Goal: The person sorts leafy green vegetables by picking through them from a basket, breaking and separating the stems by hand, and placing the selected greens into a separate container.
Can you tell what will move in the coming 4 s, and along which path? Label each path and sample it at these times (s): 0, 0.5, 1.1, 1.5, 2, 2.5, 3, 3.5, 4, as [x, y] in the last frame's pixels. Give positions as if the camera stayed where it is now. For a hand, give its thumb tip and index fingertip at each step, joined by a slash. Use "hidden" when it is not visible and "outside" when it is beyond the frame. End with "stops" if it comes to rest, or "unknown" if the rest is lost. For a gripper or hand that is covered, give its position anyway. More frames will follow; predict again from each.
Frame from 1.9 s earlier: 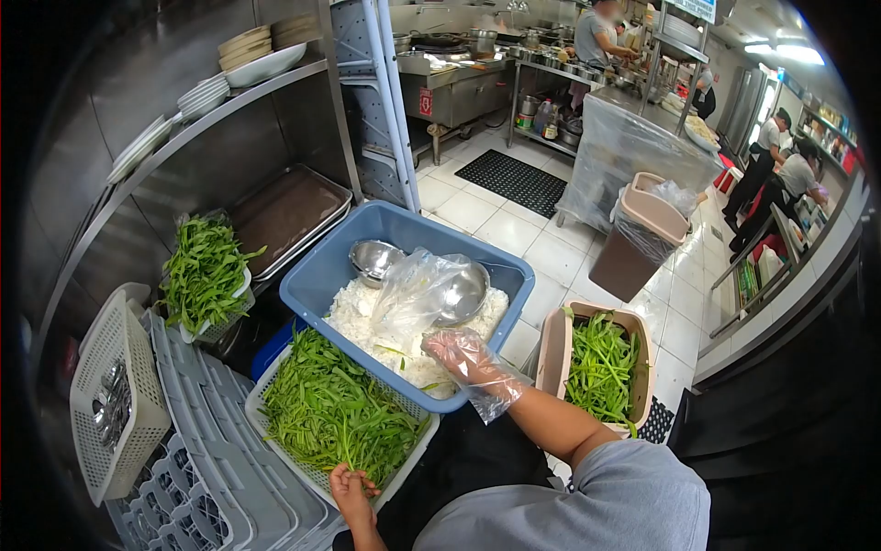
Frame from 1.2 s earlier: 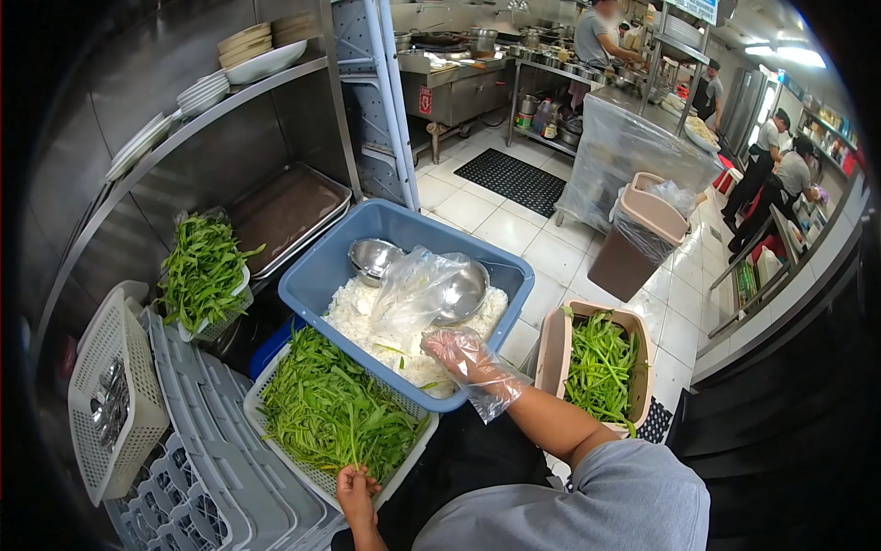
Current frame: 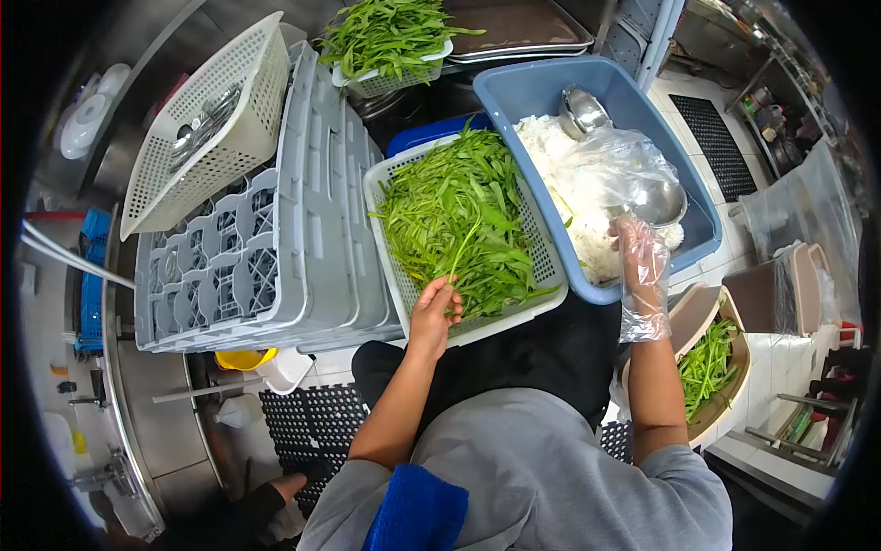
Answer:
long green vegetable stem: [464, 251] [463, 256] [479, 287] [485, 251] [489, 262] [458, 306] [700, 310] [585, 332] hidden
left hand: [449, 284]/[454, 276] [451, 287]/[448, 282] [460, 295]/[457, 287] [452, 291]/[452, 287] [463, 295]/[463, 294] [450, 294]/[448, 294] [697, 330]/[708, 309] [563, 355]/[571, 342] [451, 284]/[446, 275]
right hand: [626, 220]/[615, 225] [625, 220]/[616, 223] [514, 287]/[499, 276] [540, 209]/[529, 209] [483, 287]/[483, 281] [465, 290]/[467, 292] [537, 282]/[515, 273] [601, 296]/[585, 294] [632, 256]/[625, 244]

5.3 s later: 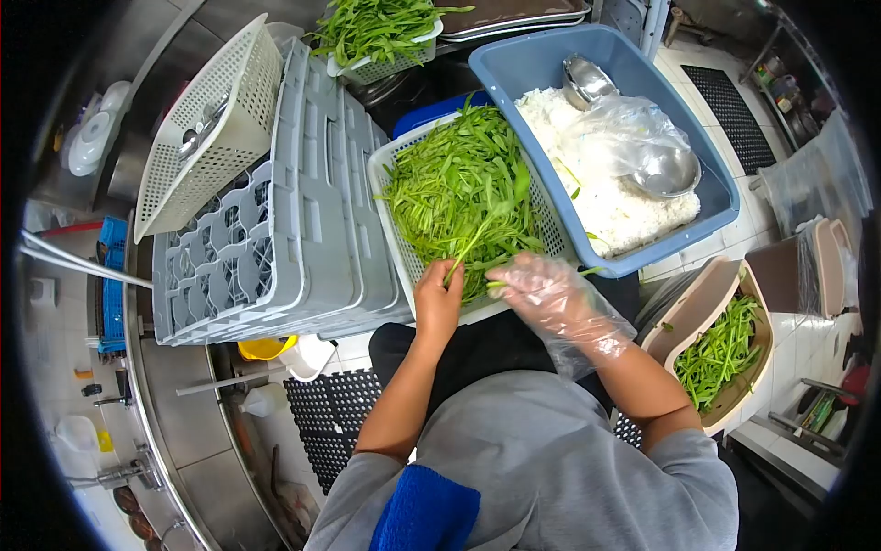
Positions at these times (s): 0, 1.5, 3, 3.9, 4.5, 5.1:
bunch of green leaves: [544, 280] [599, 327] [602, 279] stops
thin leafy green sprig: hidden hidden [471, 251] [509, 264] [504, 252] [514, 259]
left hand: [459, 266]/[454, 263] [469, 236]/[467, 232] [465, 256]/[465, 256] [490, 273]/[495, 270] [484, 269]/[485, 265] [490, 271]/[493, 269]
right hand: [510, 285]/[502, 268] [610, 271]/[598, 270] [616, 228]/[606, 223] stops

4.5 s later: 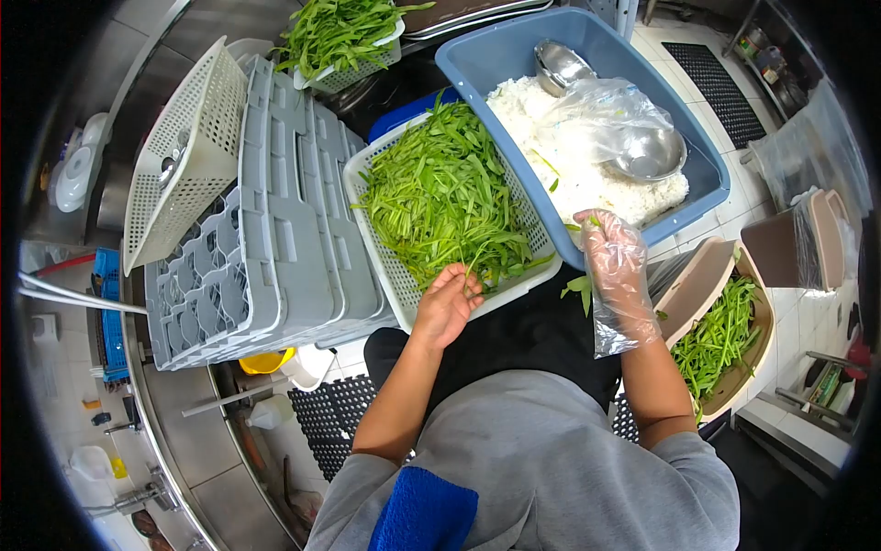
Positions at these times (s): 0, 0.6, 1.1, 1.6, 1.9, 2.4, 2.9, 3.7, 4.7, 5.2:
bunch of green leaves: [584, 277] [583, 279] [583, 278] [546, 291] [526, 298] [497, 307] [471, 308] [597, 282] [579, 287] [535, 222]
thin leafy green sprig: [482, 253] [492, 259] [506, 258] [492, 272] [478, 284] [448, 301] hidden hidden hidden hidden
branched leafy green stalk: hidden hidden hidden hidden hidden hidden hidden hidden [470, 228] [464, 273]
left hand: [462, 273]/[463, 268] [469, 274]/[472, 271] [472, 275]/[478, 273] [468, 273]/[475, 270] [467, 279]/[466, 275] [443, 280]/[441, 276] [652, 337]/[669, 299] [448, 255]/[443, 245] [440, 249]/[443, 243] [445, 257]/[452, 256]
right hand: [593, 225]/[583, 218] [593, 227]/[583, 218] [592, 226]/[582, 219] [498, 283]/[497, 280] [487, 287]/[493, 278] [481, 248]/[485, 251] [495, 291]/[479, 284] [595, 208]/[594, 208] [557, 227]/[558, 217] [470, 254]/[472, 242]

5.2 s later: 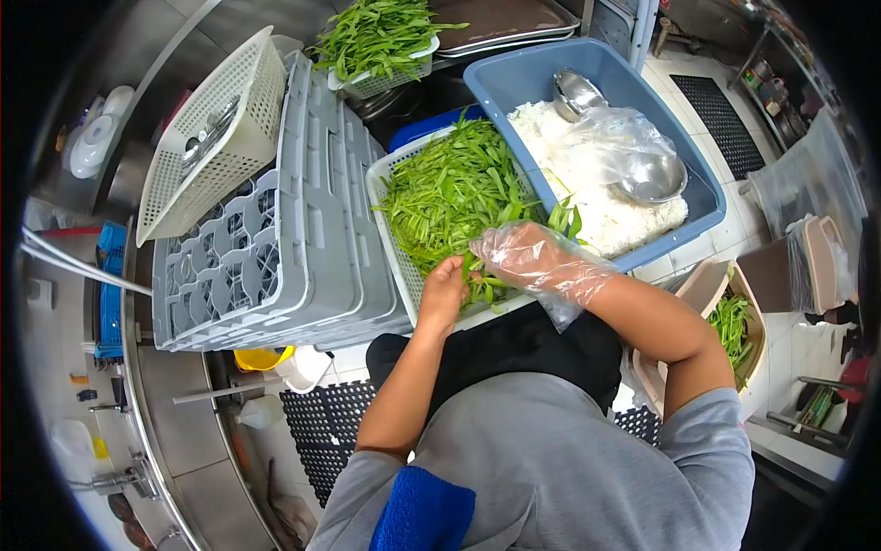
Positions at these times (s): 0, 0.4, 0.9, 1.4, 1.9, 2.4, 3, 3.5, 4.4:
bunch of green leaves: [551, 231] [550, 229] [514, 240] [526, 240] [561, 183] [597, 186] [569, 230] [521, 253] [510, 335]
branched leafy green stalk: [482, 275] [479, 277] [475, 275] [486, 265] [495, 257] [485, 249] [477, 267] [472, 265] hidden
left hand: [464, 260]/[471, 259] [463, 262]/[466, 260] [441, 257]/[442, 259] [472, 279]/[465, 273] [487, 286]/[484, 289] [472, 283]/[468, 287] [470, 289]/[465, 292] [467, 278]/[466, 280] [722, 385]/[733, 347]
right hand: [489, 257]/[492, 246] [486, 251]/[490, 246] [493, 198]/[486, 203] [506, 177]/[501, 186] [569, 119]/[559, 124] [603, 127]/[589, 128] [504, 241]/[507, 238] [514, 198]/[511, 195] [524, 289]/[501, 288]

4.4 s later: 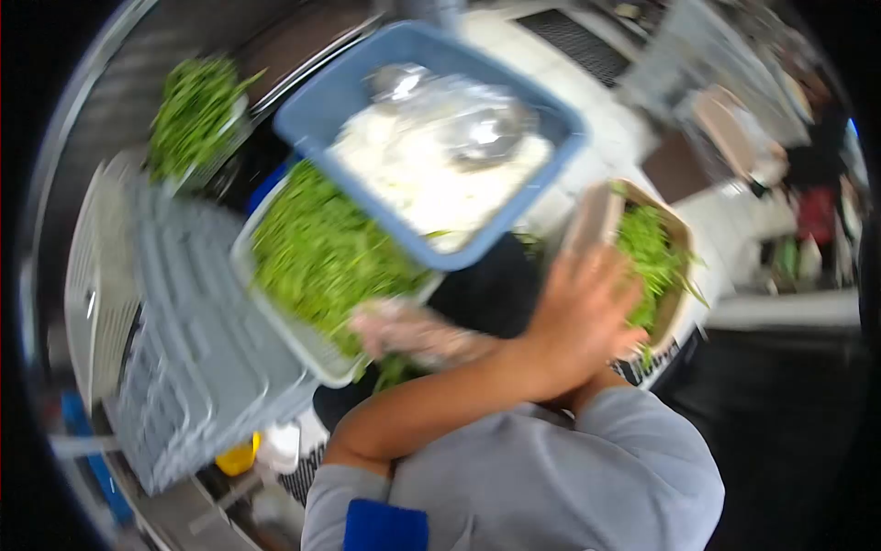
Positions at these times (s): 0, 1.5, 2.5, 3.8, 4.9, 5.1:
bunch of green leaves: [390, 366] [472, 305] [378, 283] [355, 328] [498, 269] [479, 283]
broad-leaved green stalk: hidden [307, 283] [326, 274] [327, 322] hidden hidden
left hand: [637, 330]/[634, 284] [301, 285]/[312, 282] [306, 319]/[319, 307] [324, 331]/[333, 332] [317, 336]/[316, 328] [313, 318]/[307, 311]
right hand: [379, 319]/[364, 324] [430, 232]/[430, 233] [343, 265]/[344, 251] [335, 321]/[343, 312] [469, 177]/[461, 188] [454, 193]/[450, 202]

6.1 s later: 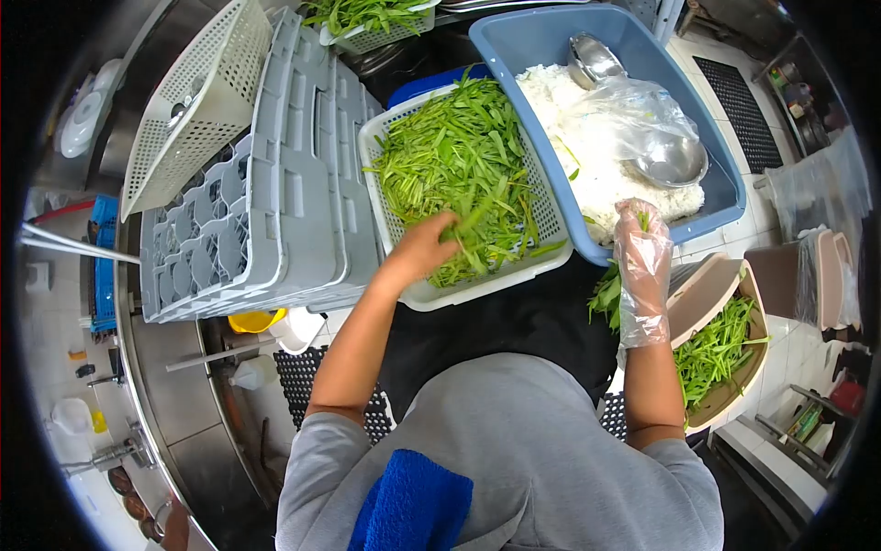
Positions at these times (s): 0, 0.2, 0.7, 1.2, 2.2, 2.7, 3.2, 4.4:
handful of green stem pieces: hidden hidden hidden hidden hidden [439, 231] [396, 220] [726, 394]
left hand: [457, 240]/[454, 215] [456, 244]/[452, 217] [477, 207]/[475, 188] [475, 259]/[485, 239] [436, 232]/[440, 214] [448, 248]/[457, 224] [409, 217]/[415, 198] [720, 400]/[735, 379]
right hand: [626, 208]/[619, 208] [624, 211]/[619, 209] [623, 209]/[620, 208] [624, 214]/[620, 207] [623, 214]/[619, 208] [622, 212]/[619, 207] [621, 213]/[618, 208] [643, 213]/[635, 210]

